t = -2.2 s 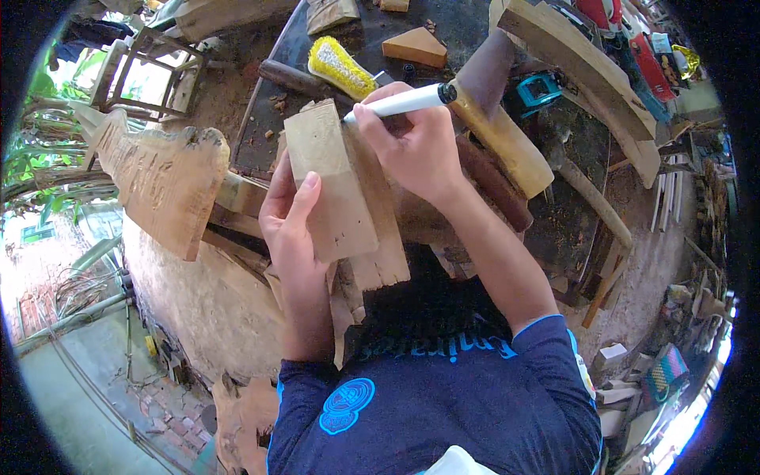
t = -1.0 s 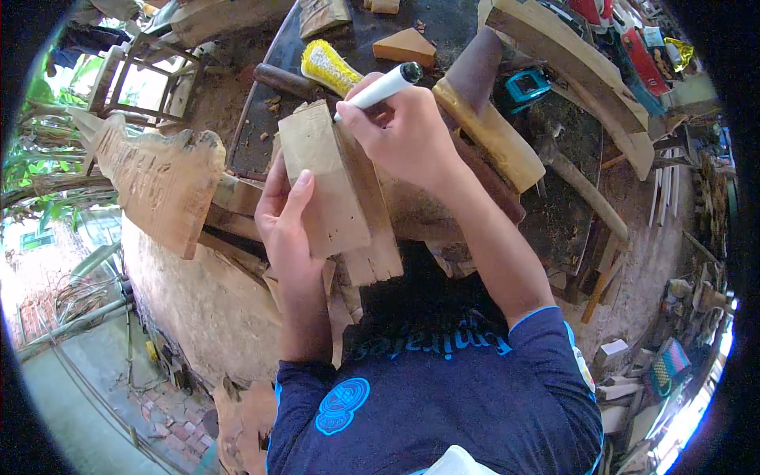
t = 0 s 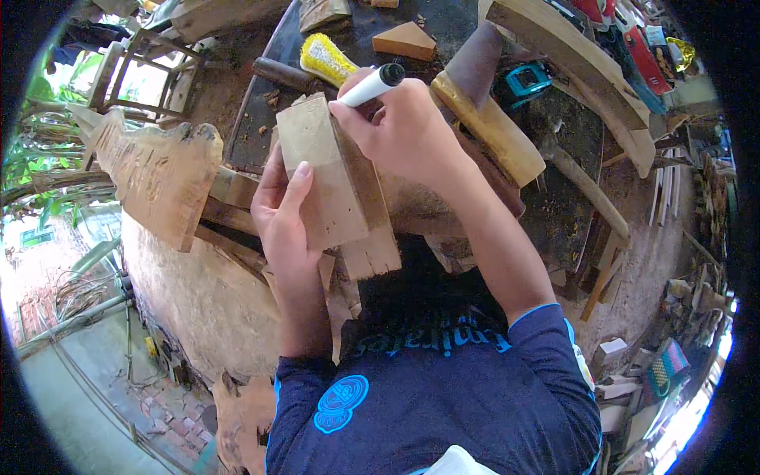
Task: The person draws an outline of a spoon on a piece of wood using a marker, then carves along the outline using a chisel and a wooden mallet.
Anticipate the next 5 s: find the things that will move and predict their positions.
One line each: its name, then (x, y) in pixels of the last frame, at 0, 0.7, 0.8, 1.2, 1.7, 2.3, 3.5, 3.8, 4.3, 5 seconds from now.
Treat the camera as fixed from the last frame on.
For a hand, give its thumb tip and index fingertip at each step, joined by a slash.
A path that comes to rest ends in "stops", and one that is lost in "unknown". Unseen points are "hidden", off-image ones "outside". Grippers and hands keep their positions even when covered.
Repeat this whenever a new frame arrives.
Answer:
white marker pen: (369, 87) (350, 122) (357, 133) (396, 188) (419, 213) (447, 180) (429, 184) (429, 189) (430, 190) (421, 237)
left hand: (307, 165)/(293, 135) (305, 163)/(290, 135) (307, 162)/(293, 134) (306, 162)/(294, 135) (308, 161)/(292, 134) (286, 170)/(286, 140) (295, 167)/(288, 140) unknown
right hand: (336, 109)/(347, 108) (331, 126)/(340, 114) (336, 135)/(344, 122) (359, 192)/(365, 171) (379, 217)/(382, 197) (407, 181)/(408, 175) (383, 190)/(392, 189) (383, 195)/(393, 193) (383, 197)/(395, 194) (385, 220)/(388, 208)

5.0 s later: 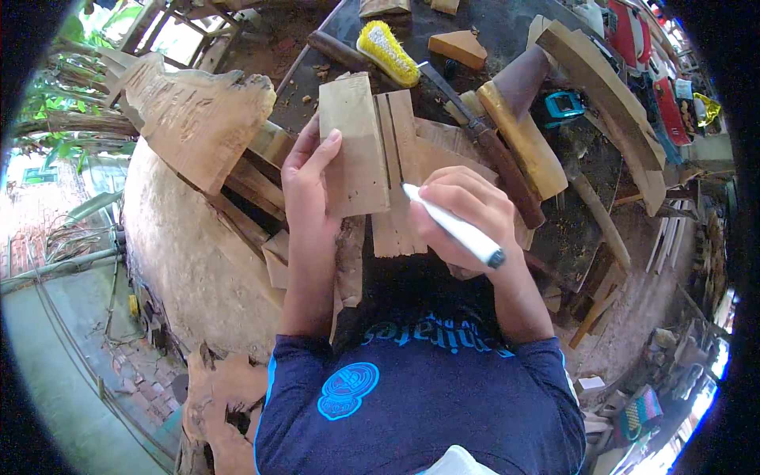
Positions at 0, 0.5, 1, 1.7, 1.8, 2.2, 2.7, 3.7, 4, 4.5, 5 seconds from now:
white marker pen: (454, 226) (490, 234) (586, 242) (490, 21) (485, 16) (492, 24) (614, 253) (576, 250) (576, 253) (574, 247) (575, 246)
pale rectangular wood block: (353, 145) (426, 152) (542, 169) (499, 8) (495, 4) (506, 9) (499, 23) stops
orange-brown wood wedge: (458, 49) (458, 49) (458, 49) (458, 49) (458, 49) (458, 49) (458, 49) (458, 49) (458, 49) (455, 41) (442, 50)
left hand: (338, 133)/(331, 108) (424, 155)/(360, 88) (377, 195)/(360, 148) (366, 182)/(354, 151) (365, 182)/(355, 152) (365, 180)/(360, 150) (361, 175)/(362, 149) (423, 14)/outside (441, 30)/(432, 0) (435, 39)/(435, 18) (427, 52)/(428, 25)
right hand: (420, 204)/(429, 191) (415, 275)/(481, 197) (532, 241)/(587, 215) (490, 42)/(484, 4) (493, 30)/(483, 0) (486, 21)/(494, 12) (612, 229)/(614, 226) (565, 232)/(578, 231) stops

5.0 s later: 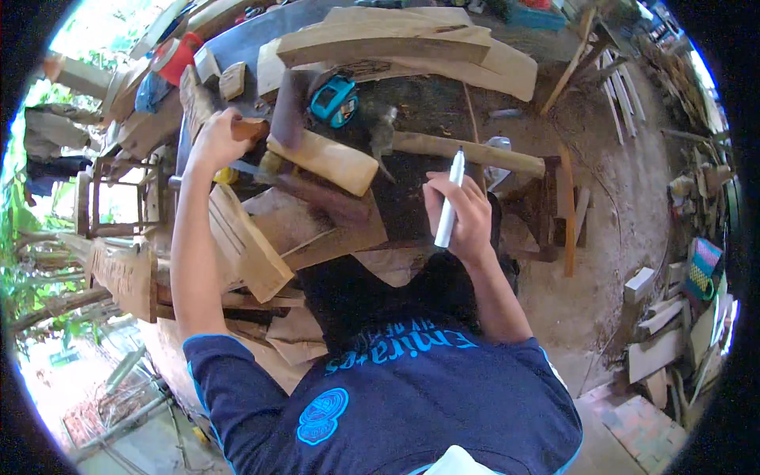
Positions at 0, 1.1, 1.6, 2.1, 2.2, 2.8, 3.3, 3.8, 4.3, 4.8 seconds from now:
white marker pen: (450, 198) (489, 190) (373, 194) (283, 229) (279, 232) (279, 237) (279, 240) (282, 244) (289, 221) (288, 222)
orange-brown wood wedge: (248, 129) (205, 247) (210, 252) stops
left hand: (245, 135)/(235, 114) (214, 239)/(188, 236) (239, 238)/(183, 236) stops
right hand: (431, 192)/(434, 186) (480, 181)/(483, 141) (347, 194)/(347, 170) (261, 249)/(266, 237) (259, 251)/(264, 239) (260, 252)/(263, 240) (260, 257)/(262, 247) (264, 262)/(264, 252) (271, 241)/(272, 232) (268, 239)/(268, 230)

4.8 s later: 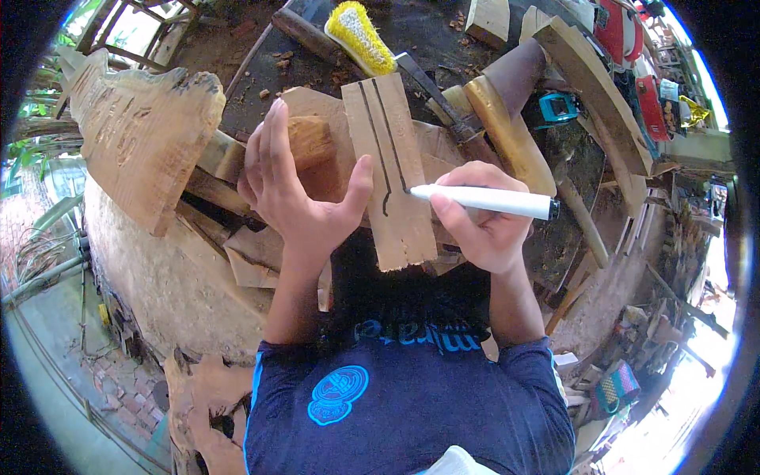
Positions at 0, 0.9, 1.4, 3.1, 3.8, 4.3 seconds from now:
white marker pen: (484, 199) (492, 210) (491, 221) (466, 204) (465, 213) (469, 217)
right hand: (434, 196)/(440, 186) (443, 205)/(450, 201) (447, 216)/(454, 213) (414, 203)/(422, 192) (416, 218)/(420, 212) (418, 228)/(424, 220)

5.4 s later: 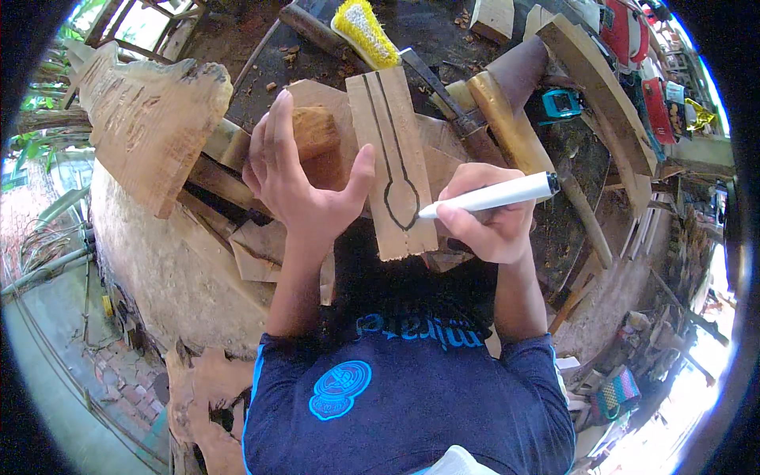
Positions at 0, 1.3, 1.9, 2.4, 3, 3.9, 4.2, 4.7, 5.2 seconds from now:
white marker pen: (489, 197) (483, 174) (529, 185) (614, 269) (612, 243) (608, 178) (599, 154) (551, 227) (521, 246)
orange-brown wood wedge: (316, 140) (317, 139) (315, 137) (315, 107) (439, 1) (423, 6) stops
left hand: (363, 150)/(288, 93) (364, 149)/(289, 92) (355, 143)/(285, 93) (348, 118)/(300, 64) (444, 8)/outside outside outside (402, 250)/(351, 170) (408, 241)/(366, 173)
right hand: (445, 213)/(446, 207) (434, 176)/(440, 168) (499, 182)/(494, 174) (621, 258)/(616, 248) (631, 252)/(612, 218) (615, 187)/(607, 157) (589, 161)/(598, 137) (535, 208)/(542, 210) (508, 233)/(517, 235)

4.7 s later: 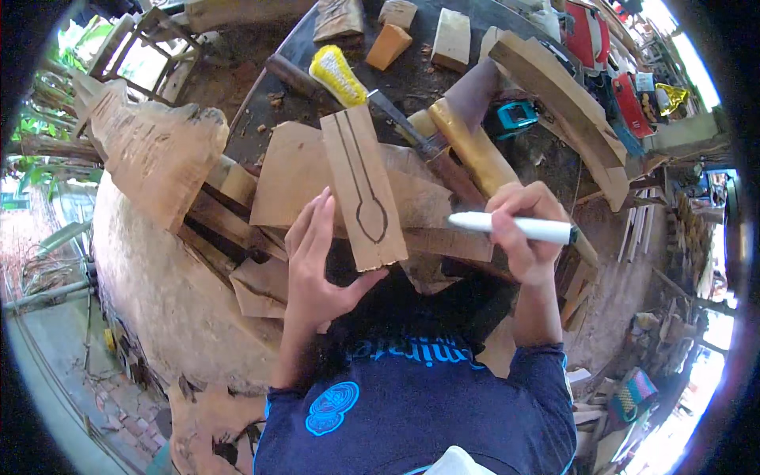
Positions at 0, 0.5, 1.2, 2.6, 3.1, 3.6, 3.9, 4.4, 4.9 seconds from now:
white marker pen: (513, 226) (485, 247) (445, 263) (499, 212) (393, 116) (390, 117) (418, 88) (415, 87) (397, 148)
left hand: (381, 265)/(331, 196) (389, 259)/(345, 199) (396, 254)/(348, 197) stops
right hand: (495, 211)/(503, 212) (473, 236)/(481, 237) (417, 253)/(432, 250) (476, 192)/(488, 205) (356, 114)/(383, 121) (358, 115)/(382, 121) (383, 78)/(408, 91) (386, 81)/(406, 90) (365, 149)/(390, 155)

